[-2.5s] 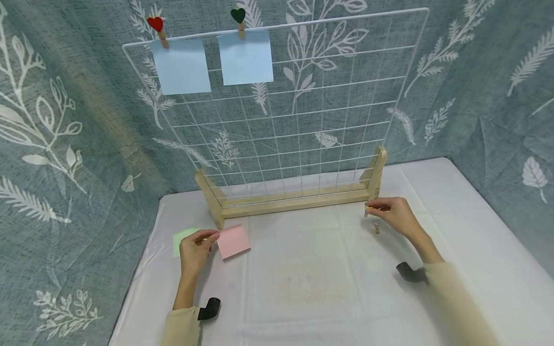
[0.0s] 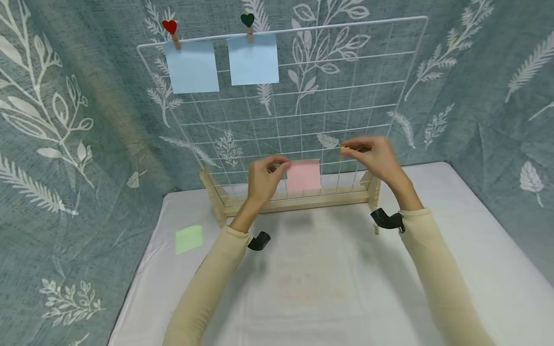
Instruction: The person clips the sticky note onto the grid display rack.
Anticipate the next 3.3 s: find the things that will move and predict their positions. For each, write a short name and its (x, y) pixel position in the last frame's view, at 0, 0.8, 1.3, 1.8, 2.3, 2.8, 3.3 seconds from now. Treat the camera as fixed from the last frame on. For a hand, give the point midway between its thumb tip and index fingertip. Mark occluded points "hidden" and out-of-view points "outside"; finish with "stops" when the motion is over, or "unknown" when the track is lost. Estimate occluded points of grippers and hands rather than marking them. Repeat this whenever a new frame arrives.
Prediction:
pink sticky note: (304, 176) (306, 149) (312, 130) (317, 109) (310, 73) (311, 61) (313, 57)
yellow heart clothespin: (342, 152) (339, 130) (338, 114) (344, 104) (353, 66) (336, 19) (322, 16)
left hand: (279, 162) (279, 135) (283, 115) (287, 91) (277, 56) (278, 41) (277, 39)
right hand: (329, 150) (324, 127) (323, 113) (329, 101) (341, 64) (328, 18) (313, 12)

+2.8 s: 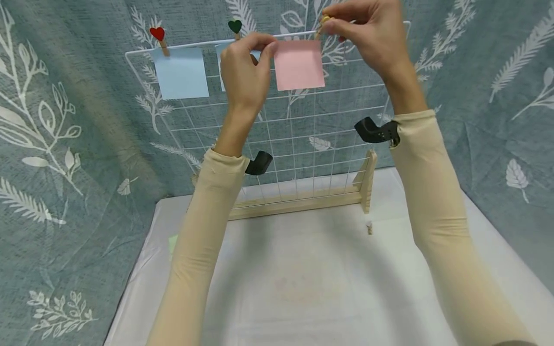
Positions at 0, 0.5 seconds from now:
yellow heart clothespin: (322, 25) (309, 22)
right hand: (314, 24) (299, 18)

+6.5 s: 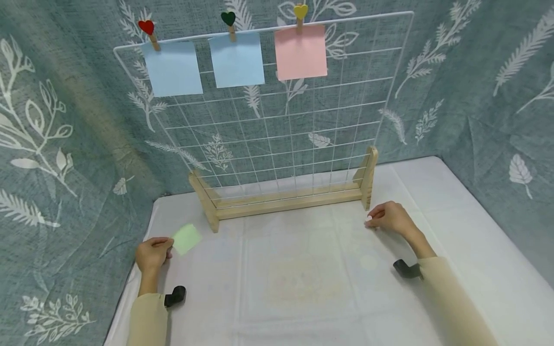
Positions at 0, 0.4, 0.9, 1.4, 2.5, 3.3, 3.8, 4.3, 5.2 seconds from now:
green sticky note: (186, 238) (198, 235) (200, 235) (199, 236) (262, 221) (304, 193) (322, 172) (339, 141) (359, 82)
white heart clothespin: (369, 221) (371, 218) (371, 217) (368, 215) (369, 196) (373, 164) (376, 153) (377, 134) (404, 66)
left hand: (163, 238) (173, 229) (178, 223) (176, 223) (240, 207) (278, 179) (294, 159) (309, 129) (328, 67)
right hand: (354, 218) (355, 213) (356, 212) (352, 209) (352, 189) (356, 158) (359, 146) (360, 128) (388, 59)

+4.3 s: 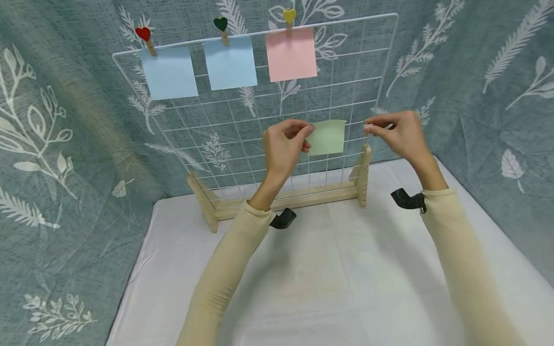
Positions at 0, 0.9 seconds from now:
green sticky note: (326, 137) (345, 82)
white heart clothespin: (366, 131) (387, 66)
left hand: (301, 128) (317, 68)
right hand: (352, 126) (374, 59)

